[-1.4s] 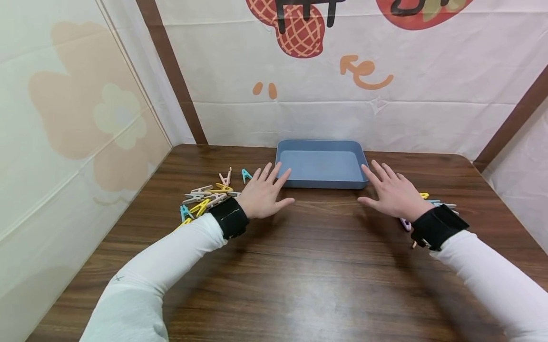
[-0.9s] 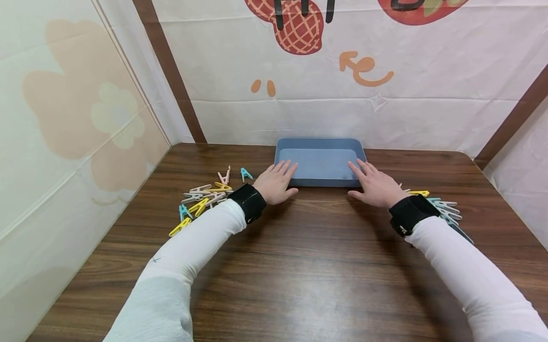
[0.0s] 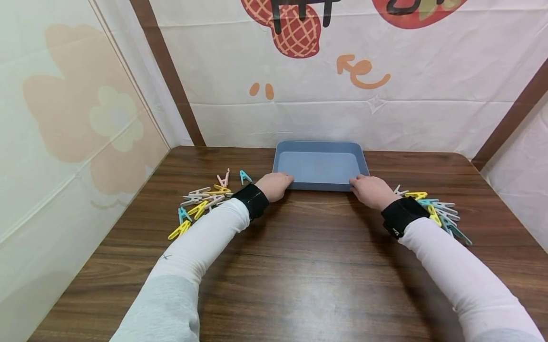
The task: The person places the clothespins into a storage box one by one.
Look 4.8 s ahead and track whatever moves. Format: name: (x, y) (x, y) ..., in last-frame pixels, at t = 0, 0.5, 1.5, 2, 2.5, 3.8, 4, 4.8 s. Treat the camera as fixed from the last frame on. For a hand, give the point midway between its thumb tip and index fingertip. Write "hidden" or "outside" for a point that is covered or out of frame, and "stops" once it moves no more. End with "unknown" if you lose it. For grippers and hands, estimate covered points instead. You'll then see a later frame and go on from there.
blue plastic tray: (320, 166) (323, 172) (324, 185) (325, 189) (327, 195) (328, 200) stops
left hand: (277, 184) (276, 191) (278, 207) (277, 213) (280, 220) (267, 184) (266, 192) (264, 197)
right hand: (341, 190) (346, 195) (350, 213) (352, 218) (354, 227) (357, 233) stops

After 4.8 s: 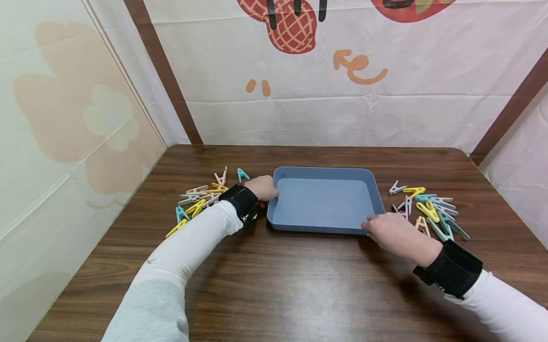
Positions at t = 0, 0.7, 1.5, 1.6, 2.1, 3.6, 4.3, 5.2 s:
small gray clothespin: (396, 189) (396, 189) (394, 189) (394, 189) (392, 187) (353, 184) stops
right hand: (356, 234) (375, 184) (386, 188) (386, 188) (385, 185) (349, 186) (349, 186) (386, 173)

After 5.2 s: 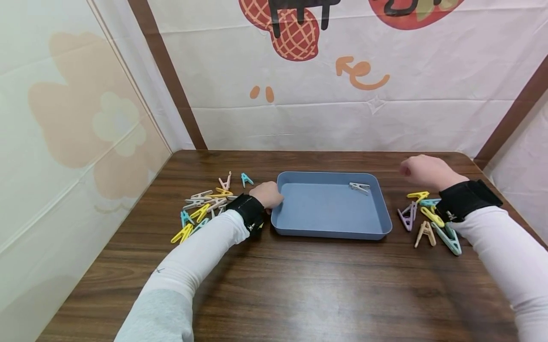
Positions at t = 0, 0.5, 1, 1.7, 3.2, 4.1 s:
yellow clothespin: (419, 196) (419, 196) (414, 188) (408, 177) (353, 193) (354, 195)
right hand: (390, 177) (404, 196) unknown

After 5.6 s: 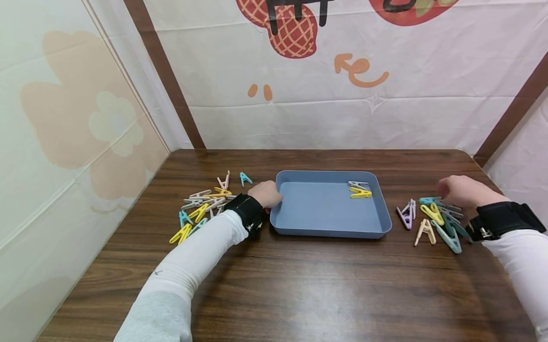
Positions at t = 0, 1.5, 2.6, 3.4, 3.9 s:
turquoise clothespin: (429, 200) (416, 178) (356, 198) (361, 199) (361, 199)

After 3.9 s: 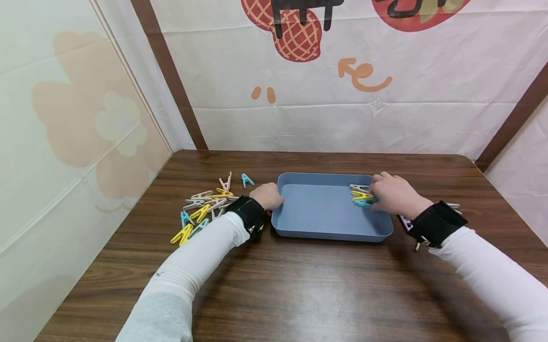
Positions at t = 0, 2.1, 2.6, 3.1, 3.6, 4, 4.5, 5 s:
gray clothespin: (453, 206) (445, 203) (416, 184) (381, 193) (362, 209) (363, 211) stops
right hand: (361, 202) (439, 207) (410, 190) (375, 197) (357, 213) (358, 216) (360, 215) (359, 210)

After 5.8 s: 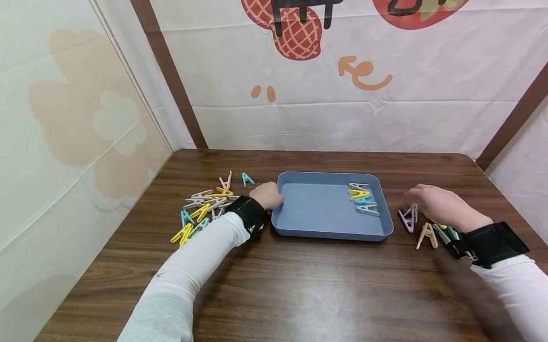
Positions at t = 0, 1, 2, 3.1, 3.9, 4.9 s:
purple clothespin: (408, 221) (402, 224) (401, 226) (404, 199) (364, 203) (364, 220)
right hand: (399, 202) (402, 220) (389, 225) (401, 204) (362, 206) (359, 223)

